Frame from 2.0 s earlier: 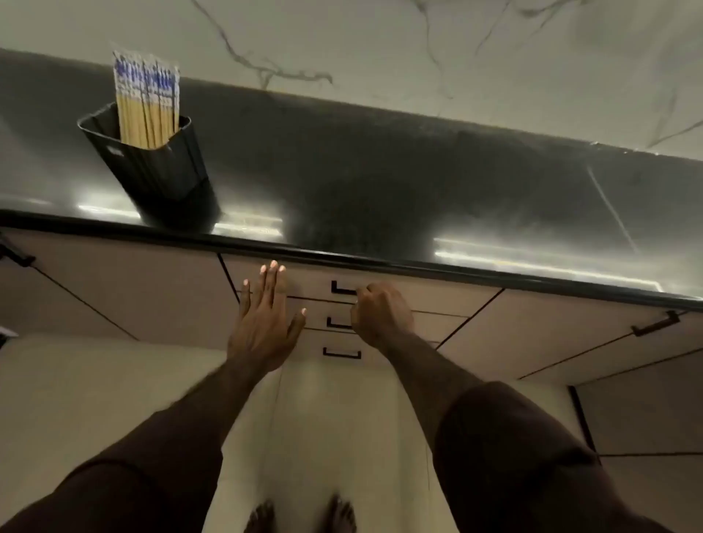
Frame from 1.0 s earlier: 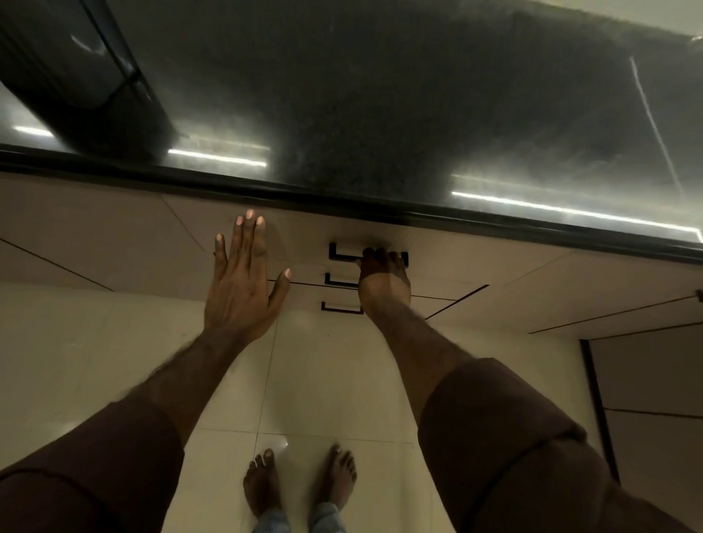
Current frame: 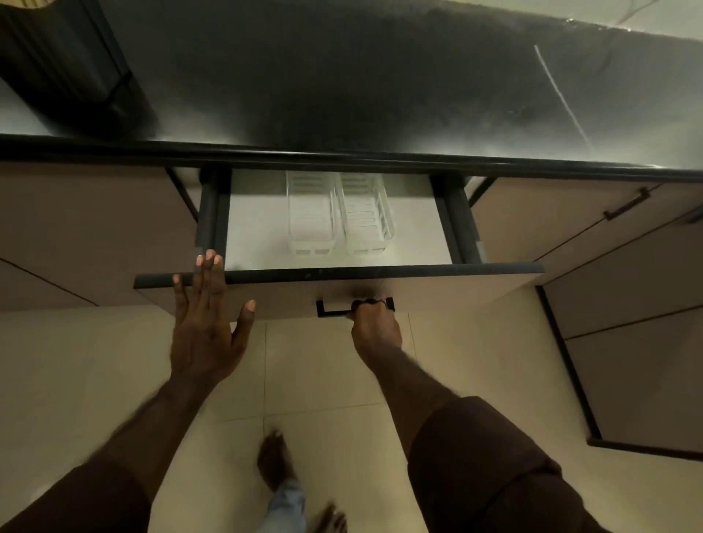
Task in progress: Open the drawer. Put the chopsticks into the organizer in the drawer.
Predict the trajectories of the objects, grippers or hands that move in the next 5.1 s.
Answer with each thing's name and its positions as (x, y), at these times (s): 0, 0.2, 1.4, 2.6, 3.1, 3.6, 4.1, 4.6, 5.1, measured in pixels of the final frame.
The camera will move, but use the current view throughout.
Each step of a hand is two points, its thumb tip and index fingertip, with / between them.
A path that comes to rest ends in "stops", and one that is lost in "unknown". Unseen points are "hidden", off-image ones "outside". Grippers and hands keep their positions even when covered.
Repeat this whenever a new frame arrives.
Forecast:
kitchen drawer with black handle: (341, 242) (341, 254) (346, 303) (374, 289) stops
left hand: (251, 299)/(214, 254) (259, 338)/(224, 292) (287, 437)/(253, 372) unknown
right hand: (352, 320)/(353, 312) (356, 347)/(357, 340) (368, 457)/(366, 452) outside outside outside outside outside outside

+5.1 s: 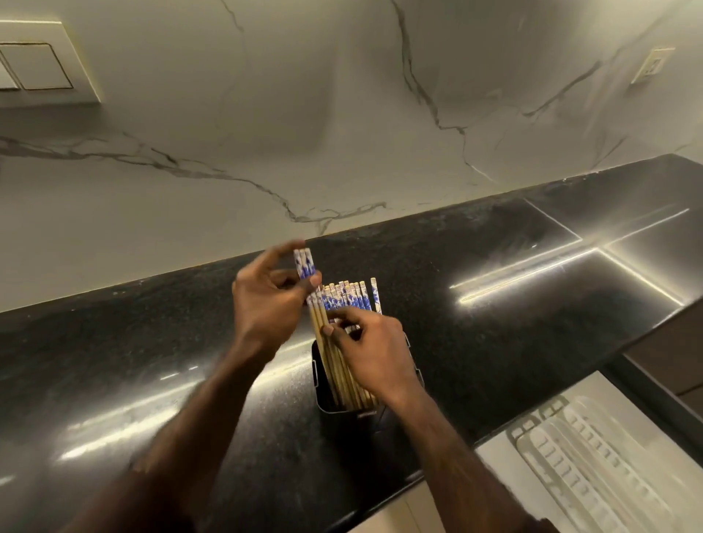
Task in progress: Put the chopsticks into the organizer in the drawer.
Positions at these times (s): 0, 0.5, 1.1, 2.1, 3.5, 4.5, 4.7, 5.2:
bunch of blue-topped wooden chopsticks: (321, 324) (423, 314) (672, 438) (576, 491) (560, 512) (553, 489) stops
left hand: (319, 281)/(304, 243) (448, 252)/(440, 198) outside (563, 445)/(546, 425) (567, 472)/(551, 470) (609, 396)/(604, 359) (487, 359)/(485, 325) (309, 304)/(301, 273)
right hand: (326, 324)/(325, 308) (452, 376)/(433, 346) outside outside outside/(599, 528) (637, 404)/(626, 387) (530, 367)/(521, 351) (325, 337)/(321, 320)

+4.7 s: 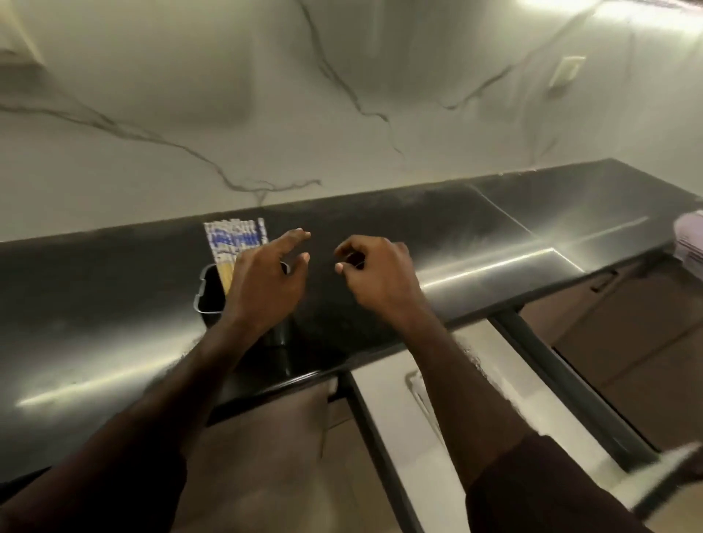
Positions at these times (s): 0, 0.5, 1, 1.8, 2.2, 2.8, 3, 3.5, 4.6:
bunch of blue-topped wooden chopsticks: hidden hidden (216, 266) (196, 195) (273, 176) (605, 396) (577, 416) (500, 420) (451, 436)
left hand: (304, 256)/(305, 231) (201, 231)/(199, 207) (224, 236)/(222, 220) (216, 157)/(217, 132) (308, 119)/(317, 88) (595, 296)/(603, 268) (558, 337)/(562, 315) (476, 372)/(470, 360) (437, 410)/(435, 401)
right hand: (338, 264)/(335, 254) (208, 255)/(210, 244) (227, 266)/(228, 252) (224, 226)/(221, 220) (300, 242)/(297, 231) (567, 428)/(559, 423) (562, 450)/(556, 450) (521, 442)/(513, 449) (465, 445)/(467, 440)

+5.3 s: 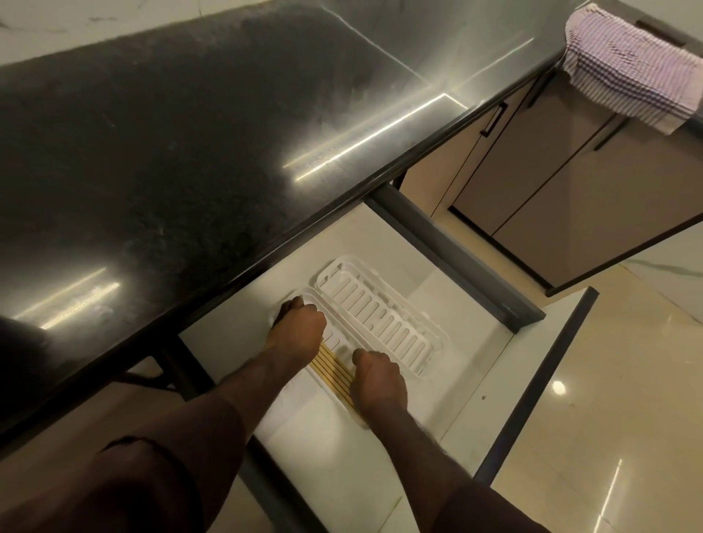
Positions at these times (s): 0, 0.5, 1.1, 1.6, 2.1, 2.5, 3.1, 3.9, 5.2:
bunch of blue-topped wooden chopsticks: (334, 370) (338, 387) stops
bunch of blue-topped wooden chopsticks: hidden hidden hidden hidden outside outside outside hidden (350, 334)
left hand: (320, 333)/(316, 324) (307, 306)/(318, 282) outside outside outside outside outside unknown
right hand: (349, 371)/(351, 357) (360, 331)/(355, 318) outside outside outside outside outside unknown

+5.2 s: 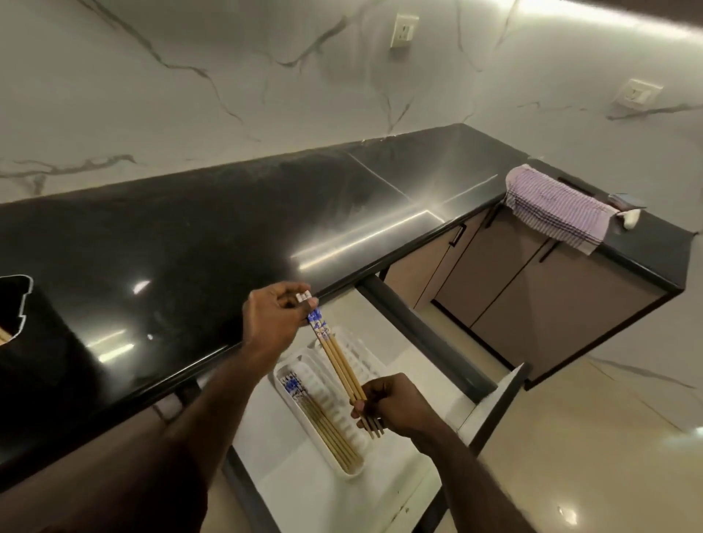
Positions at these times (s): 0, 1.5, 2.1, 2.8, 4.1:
bunch of blue-topped wooden chopsticks: (339, 364) (329, 418) (330, 421) (333, 412) (333, 412)
left hand: (314, 305)/(311, 288) (312, 401)/(305, 387) (320, 396)/(316, 373) (323, 376)/(325, 350) outside
right hand: (360, 406)/(355, 409) (337, 423)/(339, 421) (338, 442)/(338, 404) (342, 395)/(345, 382) outside

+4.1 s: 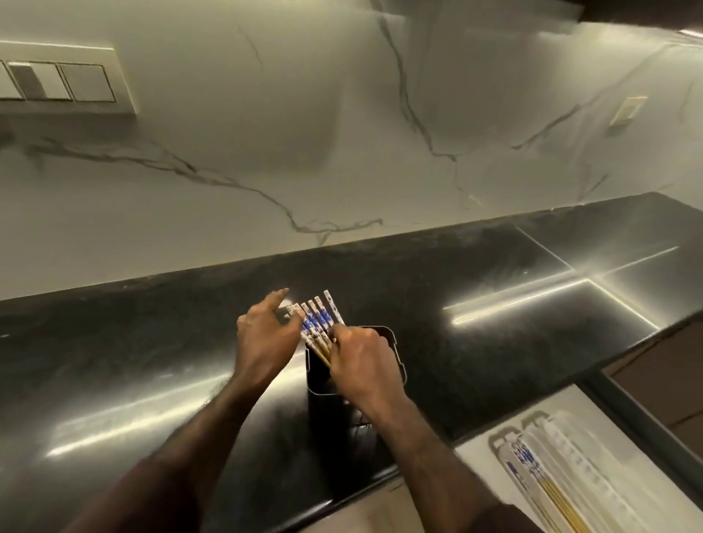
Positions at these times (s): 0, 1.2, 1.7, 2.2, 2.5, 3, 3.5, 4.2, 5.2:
bunch of blue-topped wooden chopsticks: hidden (313, 345) (363, 283) (655, 433) outside outside outside (625, 485) (608, 499)
left hand: (302, 311)/(287, 286) (304, 315)/(295, 298) (376, 229)/(374, 198) (631, 314)/(620, 274) outside outside (646, 416)/(629, 400) (576, 429)/(556, 422) (581, 464)/(575, 468)
right hand: (334, 338)/(331, 336) (311, 342)/(311, 323) (355, 312)/(351, 299) (595, 451)/(573, 433) outside outside outside (647, 522)/(651, 531) (615, 519)/(611, 508)

